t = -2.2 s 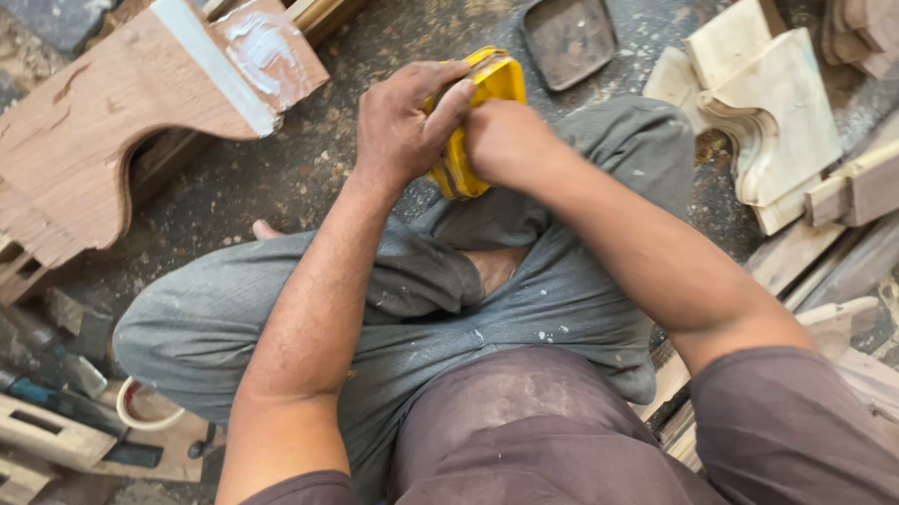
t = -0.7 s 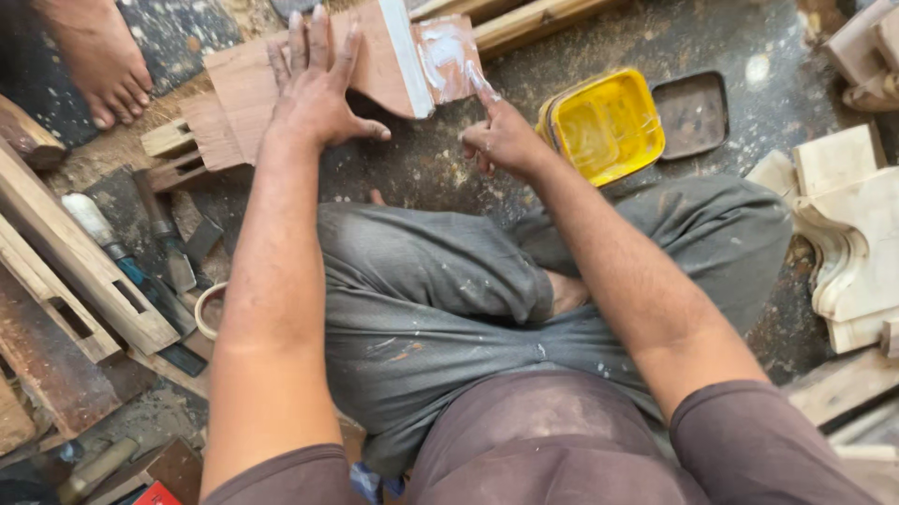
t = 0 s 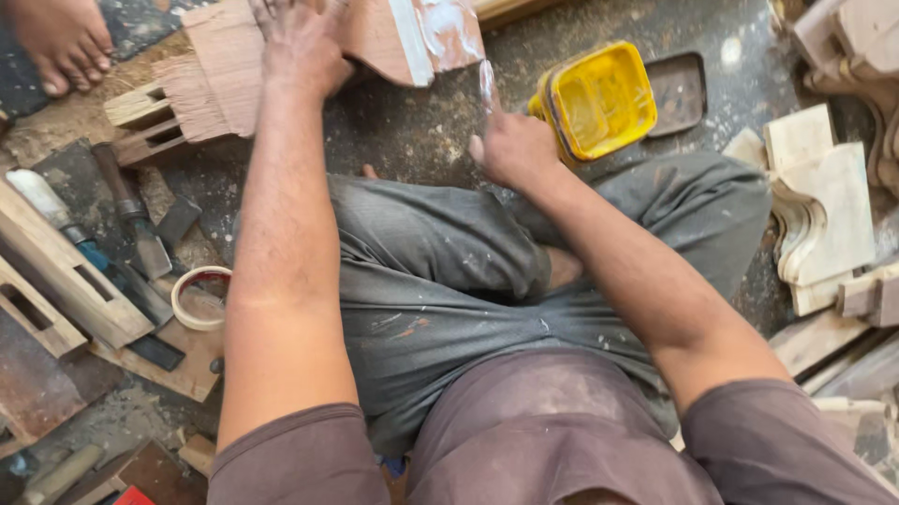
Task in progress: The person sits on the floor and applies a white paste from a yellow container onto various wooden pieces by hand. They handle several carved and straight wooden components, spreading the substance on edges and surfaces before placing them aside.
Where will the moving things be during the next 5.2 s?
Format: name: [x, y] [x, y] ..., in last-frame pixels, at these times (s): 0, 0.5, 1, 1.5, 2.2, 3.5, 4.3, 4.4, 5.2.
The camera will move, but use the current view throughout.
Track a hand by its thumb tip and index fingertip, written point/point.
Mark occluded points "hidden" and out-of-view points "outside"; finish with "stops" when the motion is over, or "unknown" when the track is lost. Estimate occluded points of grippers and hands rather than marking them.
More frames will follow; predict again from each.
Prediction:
carved reddish wooden bracket: [330, 35] [352, 48] outside [335, 46] [340, 27] outside [353, 37] [353, 54] [341, 46]
stack of carved reddish wooden brackets: hidden hidden [358, 14] [343, 69] [347, 44] [373, 0] [393, 73] [389, 87] [390, 74]
left hand: [339, 73]/outside [327, 82]/outside outside [290, 54]/[298, 60] [343, 40]/[346, 59] [309, 43]/outside [333, 50]/[354, 7] [334, 70]/[354, 22] [413, 69]/outside
right hand: [472, 146]/[488, 112] [502, 245]/[511, 181] [540, 223]/[571, 161] [530, 218]/[547, 164] [528, 215]/[543, 161] [525, 223]/[551, 150] [529, 222]/[562, 151] [530, 220]/[566, 151] [465, 141]/[485, 81]

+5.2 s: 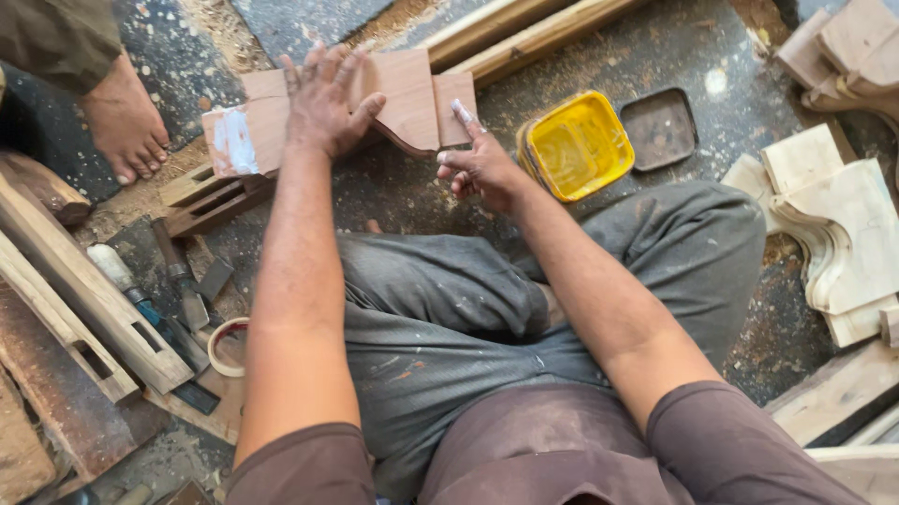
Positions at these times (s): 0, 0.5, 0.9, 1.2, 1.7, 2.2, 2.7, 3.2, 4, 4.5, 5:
yellow plastic container: [576, 146] [576, 146] [576, 146] [576, 146] [576, 146] [576, 146] [529, 162] [518, 173] [496, 165] [520, 154] [559, 123]
left hand: [393, 106]/[359, 43] [397, 124]/[366, 28] unknown
right hand: [445, 161]/[462, 105] [477, 138]/[469, 85] [466, 100]/[464, 100] [476, 95]/[468, 70] [576, 56]/[580, 32] [599, 109]/[600, 67] [551, 159]/[546, 91] [555, 195]/[544, 179] [511, 192]/[507, 184] [550, 176]/[537, 159] [495, 172]/[483, 131]

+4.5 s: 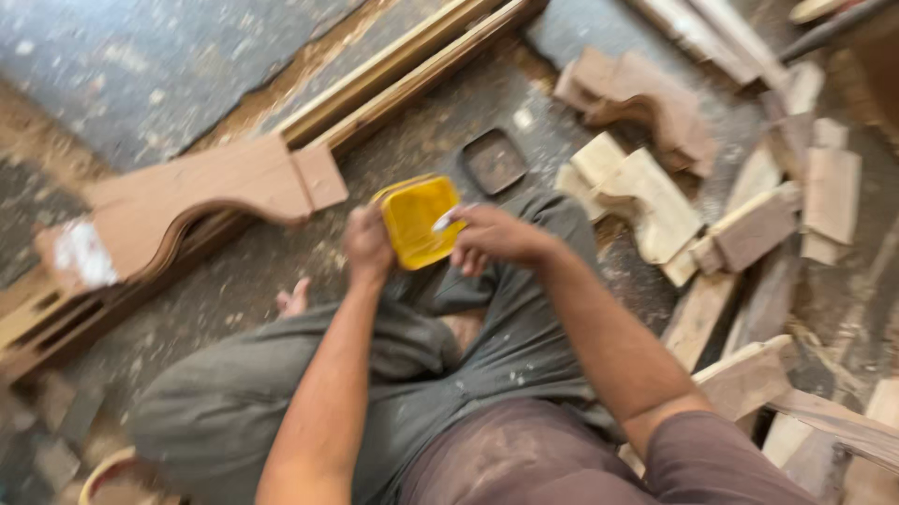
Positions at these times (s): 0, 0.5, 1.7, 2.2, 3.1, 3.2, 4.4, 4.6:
yellow plastic container: [419, 222] [447, 186] [447, 186] [447, 186] [466, 205] [452, 215] [401, 231] [404, 239]
left hand: [378, 200]/[380, 209] [311, 206]/[305, 211] [236, 183]/[195, 149] [237, 182]/[197, 148] [409, 213]/[396, 189] [413, 211]/[400, 187] [428, 204]/[416, 185] [433, 214]/[420, 193]
right hand: [456, 241]/[437, 225] [404, 252]/[378, 211] [334, 244]/[340, 199] [363, 237]/[338, 200] [510, 200]/[512, 170] [496, 211]/[491, 168] [411, 262]/[402, 245] [407, 259]/[388, 236]

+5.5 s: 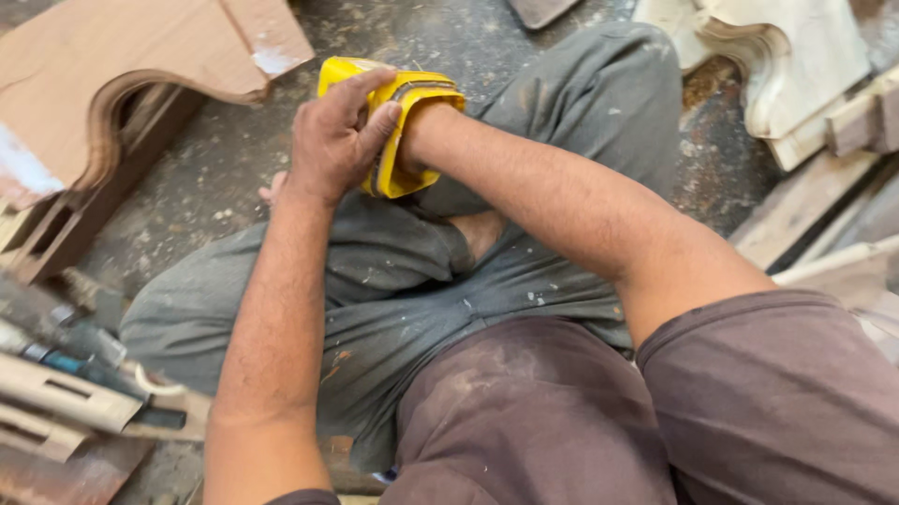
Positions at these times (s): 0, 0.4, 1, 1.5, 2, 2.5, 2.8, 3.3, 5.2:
yellow plastic container: [393, 123] [431, 99] [463, 50] [476, 3] [476, 3] [476, 3] [476, 3] [476, 3] outside
left hand: [397, 100]/[387, 64] [404, 112]/[386, 76] [397, 77]/[390, 64] outside outside outside outside outside outside
right hand: [385, 141]/[372, 128] [409, 125]/[397, 123] [532, 104]/[502, 75] outside outside outside [388, 4]/outside [359, 22]/outside outside

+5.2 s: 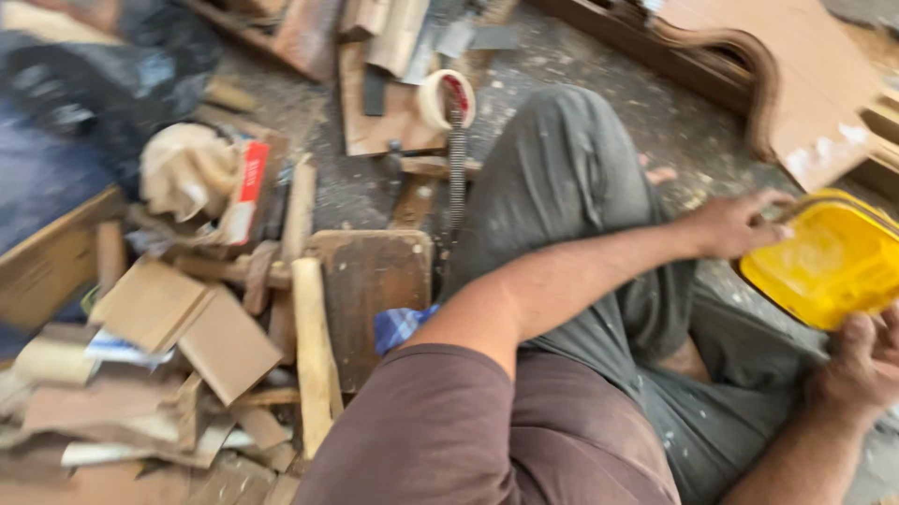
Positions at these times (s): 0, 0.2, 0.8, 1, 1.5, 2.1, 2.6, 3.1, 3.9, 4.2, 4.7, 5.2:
yellow plastic container: [829, 260] [879, 288] outside outside outside outside outside [893, 323] outside outside stops
carved reddish wooden bracket: [787, 49] [787, 49] [787, 49] [787, 49] [787, 49] [787, 49] [787, 49] [787, 49] [787, 49] [787, 49] outside outside
left hand: [796, 234]/[792, 197] [816, 263]/[823, 235] [837, 283]/[826, 272] [837, 278]/[832, 266] [885, 271]/[826, 267] [888, 295]/[830, 276] [892, 290]/[830, 272] [887, 292]/[826, 275] [865, 254]/[816, 254] [793, 198]/outside [880, 144]/outside outside
right hand: outside [893, 376]/outside outside outside [898, 407]/outside [739, 308]/[743, 296] [755, 315]/[754, 302] [754, 321]/[750, 311] [872, 379]/[873, 346] outside outside outside

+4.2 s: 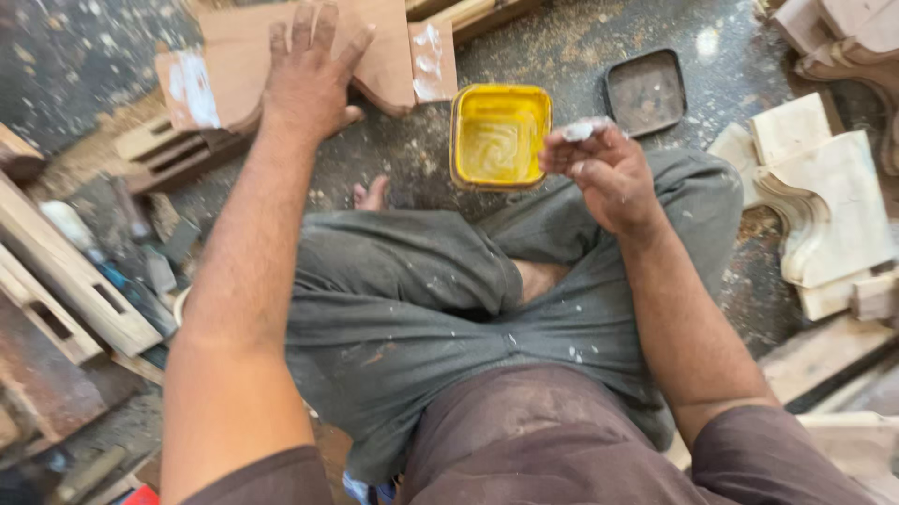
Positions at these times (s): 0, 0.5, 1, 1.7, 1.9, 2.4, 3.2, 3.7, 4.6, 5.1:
carved reddish wooden bracket: [309, 53] [319, 22] outside outside outside outside outside outside outside outside
left hand: [368, 115]/[371, 29] [328, 55]/outside [290, 46]/[28, 1] [265, 31]/[43, 23] [257, 19]/[40, 29] [268, 21]/[61, 21] [280, 30]/[92, 32] [275, 16]/[87, 22] outside/[117, 18] outside
right hand: [577, 174]/[567, 137] [567, 189]/[555, 153] [401, 155]/[377, 28] [368, 84]/outside [337, 77]/outside [323, 115]/outside [255, 136]/outside [290, 137]/outside [373, 99]/outside [318, 6]/outside

